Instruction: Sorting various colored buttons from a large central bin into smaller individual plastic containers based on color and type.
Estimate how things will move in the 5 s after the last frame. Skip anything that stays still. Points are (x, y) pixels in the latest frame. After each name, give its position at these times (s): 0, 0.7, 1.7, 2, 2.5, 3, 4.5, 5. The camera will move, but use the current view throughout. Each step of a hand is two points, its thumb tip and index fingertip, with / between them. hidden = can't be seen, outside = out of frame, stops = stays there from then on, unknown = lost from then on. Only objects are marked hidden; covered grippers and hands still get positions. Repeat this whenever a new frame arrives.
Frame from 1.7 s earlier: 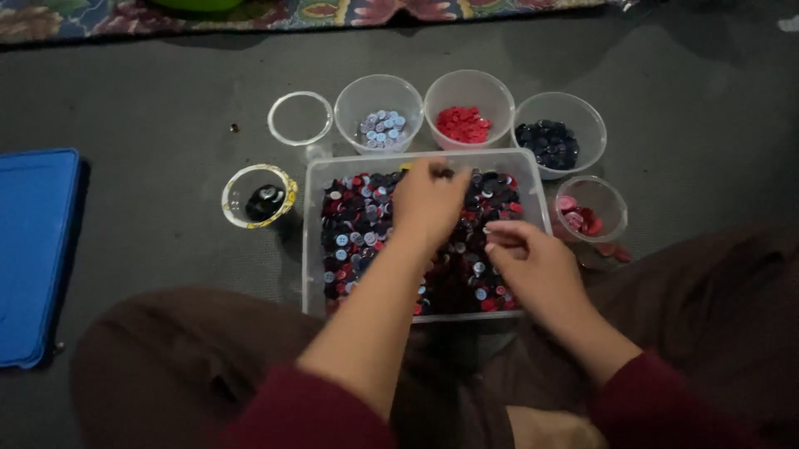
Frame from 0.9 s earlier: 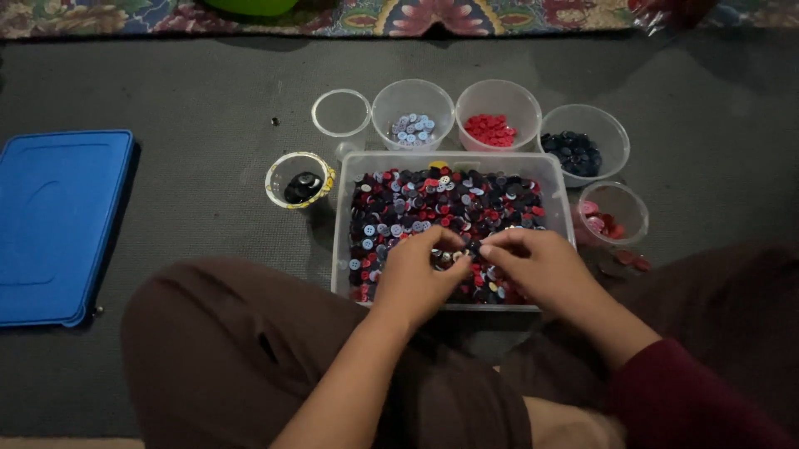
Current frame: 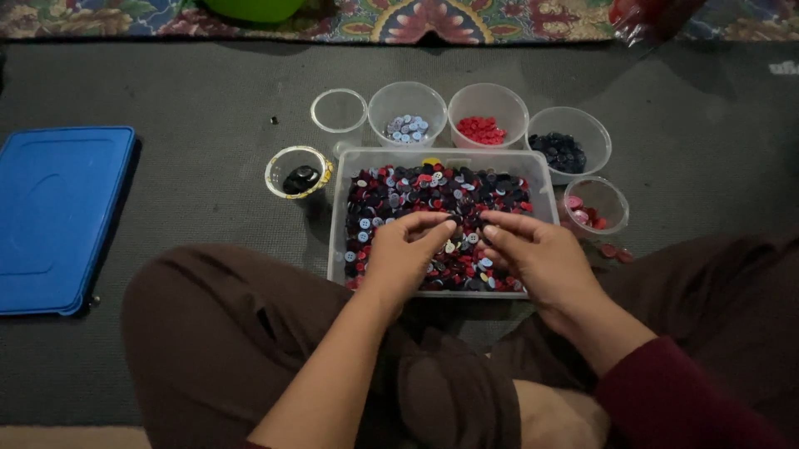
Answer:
left hand: (457, 228)/(451, 217) (458, 226)/(455, 210) (435, 263)/(435, 236) (430, 244)/(440, 238) (410, 206)/(399, 183) (426, 241)/(430, 224) (455, 219)/(457, 216) (472, 231)/(467, 217)
right hand: (489, 232)/(489, 214) (499, 219)/(498, 208) (556, 163)/(549, 155) (554, 163)/(557, 134) (431, 248)/(420, 209) (496, 254)/(485, 233) (490, 225)/(482, 210) (487, 224)/(483, 222)

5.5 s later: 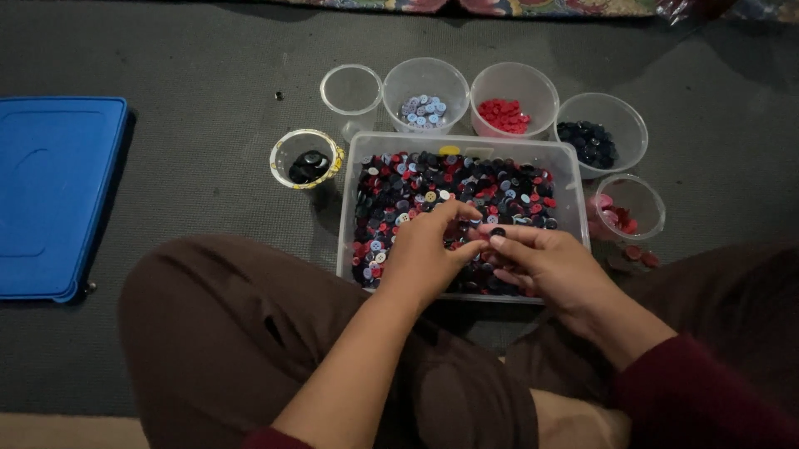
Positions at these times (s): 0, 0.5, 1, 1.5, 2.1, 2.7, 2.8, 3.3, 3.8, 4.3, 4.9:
black button: (498, 232) (517, 216) (513, 212) hidden hidden hidden hidden hidden hidden hidden hidden
left hand: (478, 250)/(476, 222) (469, 239)/(473, 216) (469, 233)/(475, 223) (459, 224)/(466, 215) (486, 219)/(483, 216) (502, 184)/(485, 169) (476, 244)/(472, 227) (473, 237)/(477, 230) (476, 244)/(472, 239) (478, 249)/(469, 243) (452, 225)/(448, 227)
right hand: (493, 238)/(485, 231) (516, 220)/(498, 219) (524, 214)/(507, 213) (546, 180)/(527, 183) (580, 163)/(578, 158) (521, 224)/(521, 208) (500, 257)/(500, 238) (505, 236)/(502, 229) (525, 227)/(509, 218) (507, 238)/(509, 225) (501, 199)/(500, 196)

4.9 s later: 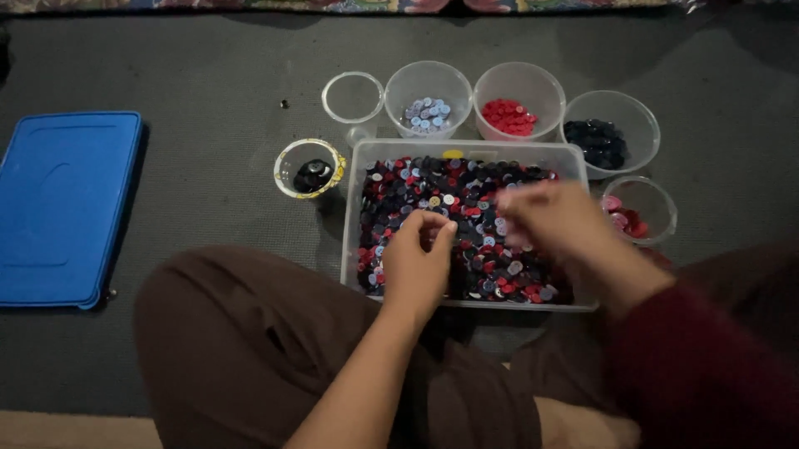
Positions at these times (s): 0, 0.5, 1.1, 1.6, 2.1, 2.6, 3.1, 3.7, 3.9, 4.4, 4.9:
left hand: (453, 228)/(450, 230) (449, 225)/(445, 220) (476, 242)/(472, 230) (456, 260)/(456, 253) (461, 237)/(457, 231) (487, 240)/(477, 226) (480, 236)/(476, 228) (481, 208)/(478, 208) (499, 163)/(499, 168) (470, 266)/(473, 252) (471, 229)/(472, 223)
right hand: (503, 201)/(503, 197) (472, 218)/(471, 212) (509, 212)/(501, 213) (503, 252)/(502, 232) (476, 250)/(474, 234) (500, 227)/(495, 213) (487, 241)/(479, 228) (542, 120)/(547, 111) (522, 184)/(523, 168) (496, 263)/(496, 243) (505, 220)/(494, 215)

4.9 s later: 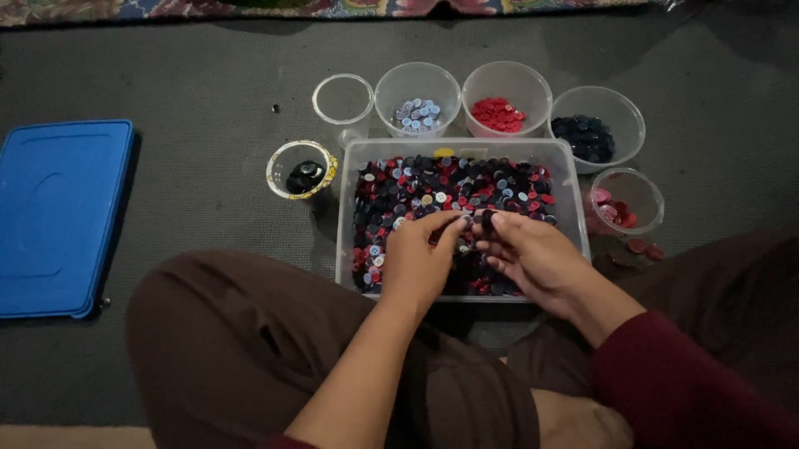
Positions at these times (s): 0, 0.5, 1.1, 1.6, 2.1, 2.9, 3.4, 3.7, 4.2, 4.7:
left hand: (462, 224)/(463, 219) (475, 238)/(474, 219) (478, 234)/(477, 226) (476, 239)/(477, 223) (466, 233)/(468, 225) (501, 210)/(488, 200) (465, 246)/(462, 240) (440, 247)/(410, 223) (454, 234)/(453, 219) (483, 253)/(477, 229)
right hand: (495, 215)/(485, 211) (495, 220)/(479, 216) (492, 223)/(477, 214) (483, 236)/(480, 210) (487, 232)/(482, 217) (515, 234)/(515, 226) (523, 106)/(550, 101) (506, 270)/(510, 240) (499, 241)/(509, 230) (499, 223)/(490, 213)

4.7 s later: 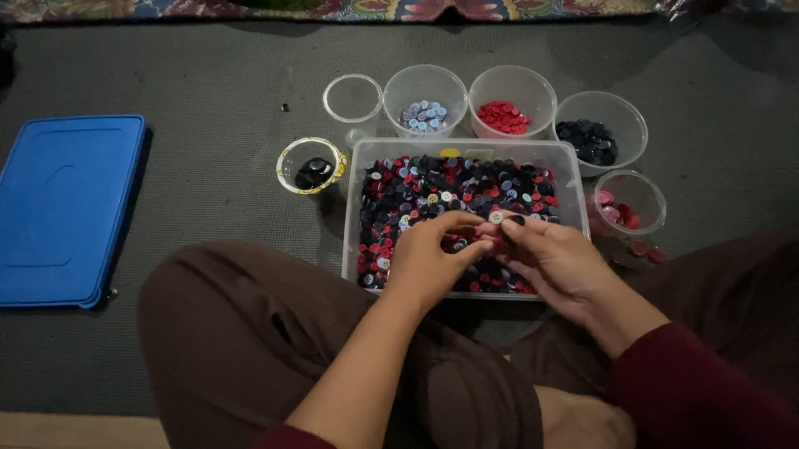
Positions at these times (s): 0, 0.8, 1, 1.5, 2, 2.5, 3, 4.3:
left hand: (487, 249)/(481, 226) (484, 243)/(475, 232) (487, 243)/(481, 228) (476, 248)/(477, 238) (473, 263)/(473, 245) (474, 237)/(466, 235) (483, 234)/(481, 230) (497, 234)/(487, 225)
right hand: (503, 221)/(493, 212) (492, 240)/(491, 213) (496, 238)/(494, 212) (498, 236)/(512, 202) (514, 238)/(524, 196) (511, 235)/(506, 218) (514, 231)/(509, 219) (511, 247)/(510, 232)

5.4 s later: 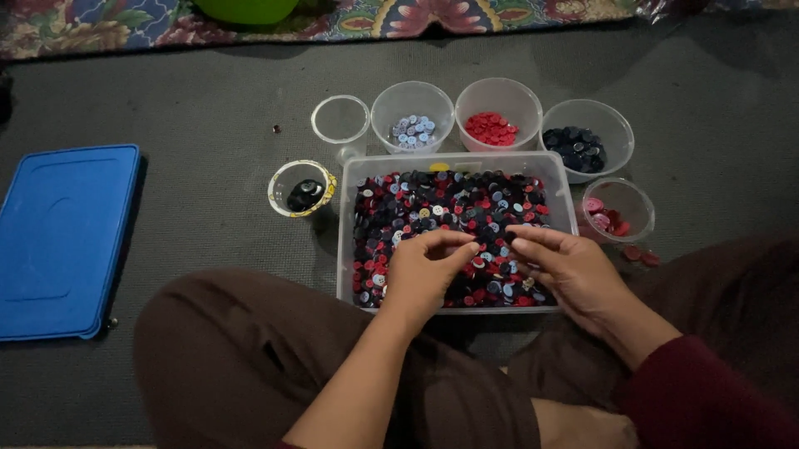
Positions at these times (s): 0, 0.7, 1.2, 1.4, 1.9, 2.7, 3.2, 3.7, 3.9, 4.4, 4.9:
small grey button: hidden hidden hidden hidden hidden hidden hidden (486, 247) (493, 240) (500, 232) (508, 238)
left hand: (479, 252)/(474, 242) (481, 259)/(480, 249) (475, 255)/(473, 249) (468, 255)/(467, 250) (473, 266)/(469, 261) (495, 253)/(475, 240) (463, 253)/(462, 252) (480, 257)/(471, 247) (476, 248)/(467, 239) (465, 235)/(458, 230) (463, 247)/(461, 246)
right hand: (521, 245)/(514, 230) (527, 240)/(525, 217) (534, 235)/(527, 213) (533, 236)/(528, 218) (492, 149)/(507, 131) (499, 278)/(494, 256) (494, 263)/(489, 254) (488, 255)/(489, 246) (502, 242)/(498, 237) (512, 236)/(506, 228) (506, 242)/(505, 235)

